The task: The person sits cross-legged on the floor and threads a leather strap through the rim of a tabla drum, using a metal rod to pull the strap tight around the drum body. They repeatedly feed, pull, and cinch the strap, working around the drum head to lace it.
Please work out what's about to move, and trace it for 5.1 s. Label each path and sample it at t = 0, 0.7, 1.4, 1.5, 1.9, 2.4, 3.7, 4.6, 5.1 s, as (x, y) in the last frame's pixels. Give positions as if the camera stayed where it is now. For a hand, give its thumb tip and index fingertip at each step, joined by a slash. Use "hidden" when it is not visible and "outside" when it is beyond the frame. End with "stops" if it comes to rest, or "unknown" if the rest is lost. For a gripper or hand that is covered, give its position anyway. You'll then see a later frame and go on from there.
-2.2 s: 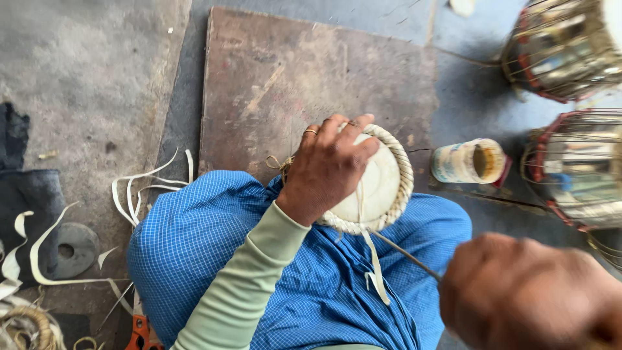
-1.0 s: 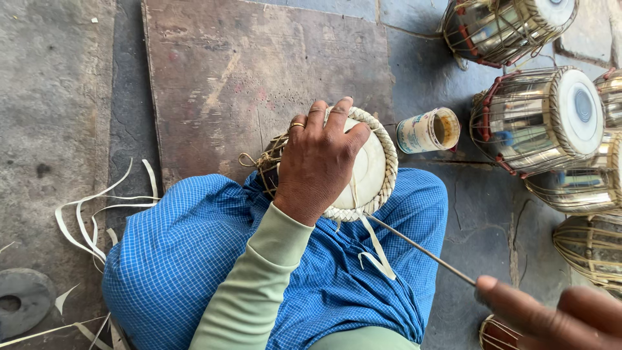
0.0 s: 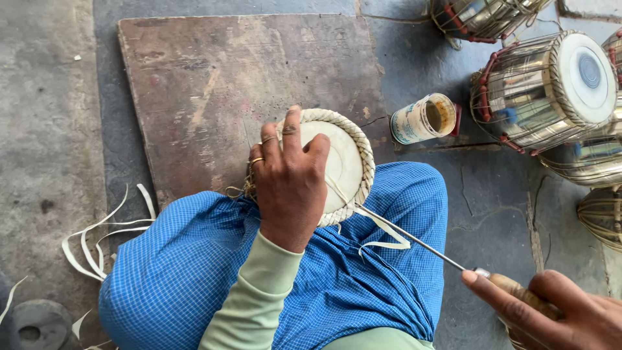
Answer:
small tabla drum with braided rim: (328, 168) (326, 168) (319, 169) (317, 168) (316, 167) (328, 172) (315, 167) (307, 161) (318, 179)
metal awl with wooden handle: (462, 269) (440, 254) (381, 262) (373, 272) (357, 269) (387, 290) (368, 264) (396, 284) (392, 318)
cream leather lacing strap: (387, 231) (387, 231) (387, 231) (387, 231) (387, 231) (359, 224) (362, 235) (352, 223) (348, 264)
left hand: (309, 146)/(311, 147) (303, 154)/(305, 153) (304, 149)/(301, 144) (307, 150)/(302, 144) (306, 143)/(304, 135) (357, 217)/(358, 217) (316, 194)/(305, 202) (313, 197)/(317, 200) (323, 222)/(319, 221)
right hand: (511, 321)/(473, 290) (488, 299)/(458, 264) (399, 300)/(390, 269) (399, 294)/(383, 270) (377, 285)/(355, 268) (368, 224)/(355, 216) (370, 293)/(350, 261) (420, 310)/(404, 294) (338, 240)/(333, 231)

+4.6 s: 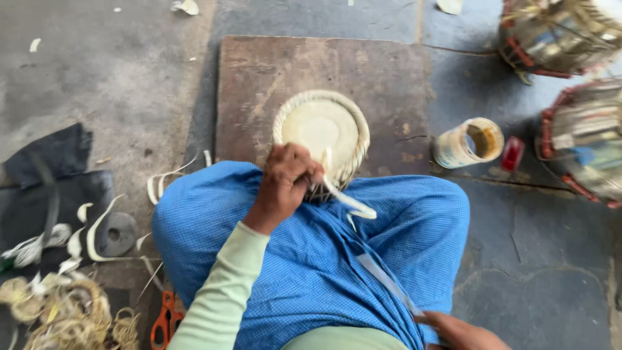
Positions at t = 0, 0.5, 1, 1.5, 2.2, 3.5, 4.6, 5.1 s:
small tabla drum with braided rim: (321, 141) (326, 157) (331, 169) (338, 158) (337, 174) (331, 141) (325, 133) (326, 134)
metal awl with wooden handle: (403, 297) (366, 295) (366, 295) (366, 295) (366, 295) (361, 287) (401, 179) (404, 180)
cream leather lacing strap: (348, 200) (335, 232) (341, 229) (333, 226) (350, 274) (374, 51) stops
left hand: (321, 174)/(323, 176) (323, 194)/(321, 192) (330, 210)/(328, 208) (333, 145)/(300, 112) (327, 148)/(314, 122) (338, 145)/(330, 149) (352, 125)/(328, 103) (356, 124)/(329, 104)
right hand: (425, 334)/(412, 312) (334, 214)/(329, 202) (370, 219)/(350, 236) (334, 219)/(344, 233) (356, 226)/(346, 242) (386, 267)/(389, 270) (417, 220)/(421, 184) (423, 225)/(423, 187)

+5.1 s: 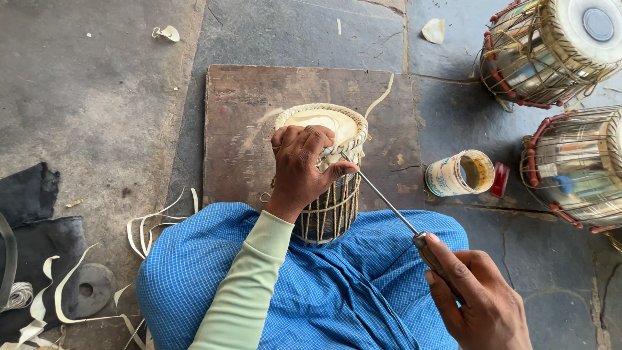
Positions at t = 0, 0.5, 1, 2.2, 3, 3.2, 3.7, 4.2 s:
metal awl with wooden handle: (410, 228) (411, 225) (411, 222) (382, 211) (362, 203) (347, 226) (355, 273) (355, 273)
cream leather lacing strap: (380, 98) (380, 98) (380, 98) (380, 98) (380, 98) (380, 98) (380, 98) (369, 231)
left hand: (359, 171)/(328, 147) (359, 170)/(329, 146) (364, 171)/(331, 147) (354, 159)/(318, 139) (348, 154)/(312, 143) (350, 154)/(320, 149) (347, 185)/(340, 187) (346, 188)/(348, 179)
right hand: (431, 276)/(430, 237) (435, 275)/(431, 236) (429, 270)/(426, 224) (410, 238)/(399, 210) (372, 233)/(376, 204) (370, 240)/(344, 232) (381, 234)/(360, 238) (398, 269)/(379, 267)

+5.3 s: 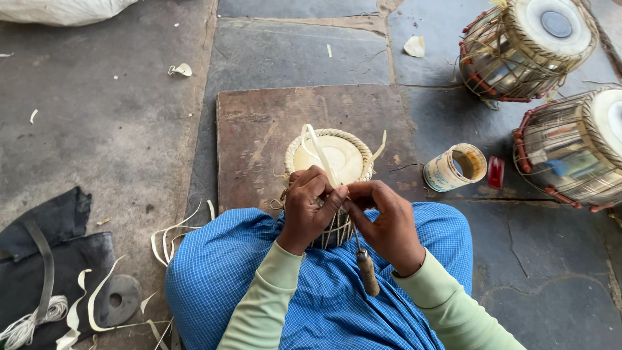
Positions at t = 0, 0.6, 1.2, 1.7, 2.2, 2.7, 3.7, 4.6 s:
small tabla drum with braided rim: (330, 173) (329, 173) (331, 175) (332, 173) (350, 171) (339, 179) (334, 180) (356, 188)
metal awl with wooden handle: (363, 256) (363, 256) (356, 247) (357, 261) (400, 245) (380, 332) (380, 332) (392, 337)
cream leather lacing strap: (321, 156) (339, 157) (320, 160) (324, 157) (357, 125) (344, 172) (351, 224) (383, 289)
left hand: (345, 188)/(331, 197) (349, 193)/(341, 191) (339, 185)/(329, 187) (351, 196)/(340, 188) (369, 157)/(362, 158) (345, 200)/(343, 193) (343, 205)/(341, 193) (365, 229)/(361, 230)
right hand: (345, 204)/(352, 190) (354, 205)/(359, 203) (355, 256)/(345, 257) (349, 268)/(335, 254) (408, 284)/(399, 278) (361, 239)/(364, 231) (362, 244)/(361, 239) outside/(419, 324)

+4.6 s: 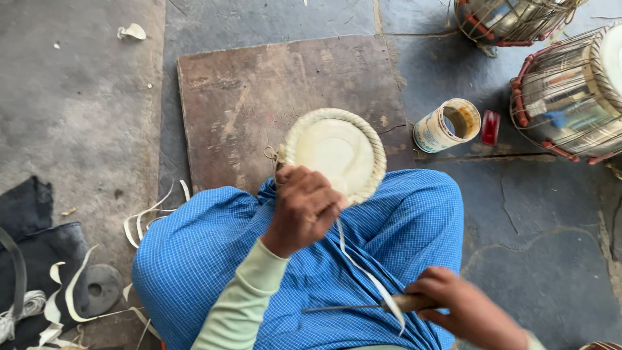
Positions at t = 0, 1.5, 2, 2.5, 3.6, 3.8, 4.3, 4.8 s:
small tabla drum with braided rim: (332, 157) (329, 162) (323, 164) (321, 168) (323, 163) (326, 156) (321, 149) (325, 150)
metal awl with wooden handle: (379, 305) (380, 144) (354, 139) (459, 211) (444, 259) (406, 272) (357, 238) (370, 252)
left hand: (344, 201)/(339, 204) (317, 165)/(316, 158) (314, 167)/(312, 159) (310, 169)/(307, 161) (307, 162)/(305, 156) (308, 154)/(306, 147) (301, 142)/(299, 137) (341, 195)/(346, 190)
right hand: (420, 319)/(406, 291) (451, 71)/(441, 66) (417, 56)/(408, 26) (544, 235)/(518, 190) (492, 303)/(464, 270) (423, 298)/(411, 266) (370, 254)/(361, 274) (386, 263)/(379, 241)

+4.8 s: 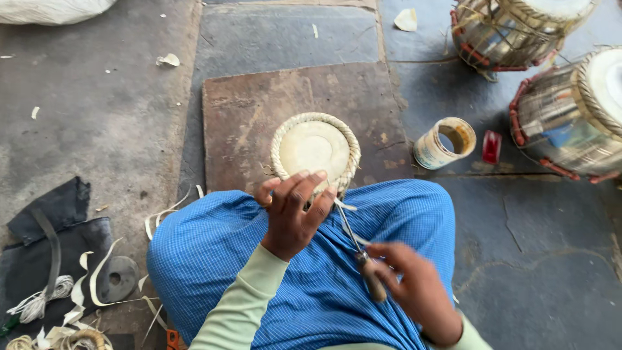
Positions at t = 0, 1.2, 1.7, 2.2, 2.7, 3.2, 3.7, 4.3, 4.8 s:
metal awl with wooden handle: (360, 255) (351, 239) (352, 241) (351, 243) (377, 326) (372, 326) stops
cream leather lacing strap: (350, 216) (335, 206) (335, 206) (339, 208) (357, 234) (363, 233) (360, 231) (358, 235) (349, 229)
left hand: (329, 196)/(332, 191) (320, 180)/(315, 182) (323, 177)/(317, 182) (335, 189)/(329, 187) (327, 180)/(324, 178) (328, 194)/(335, 179) (330, 205)/(333, 181) (328, 208)/(326, 186) (333, 209)/(332, 183)
right hand: (374, 265)/(370, 245) (343, 253)/(338, 251) (344, 253)/(338, 252) (339, 258)/(341, 260) (391, 346)/(389, 334) (334, 199)/(346, 199) (346, 222)/(347, 221) (353, 223)/(364, 231) (340, 223)/(350, 217)

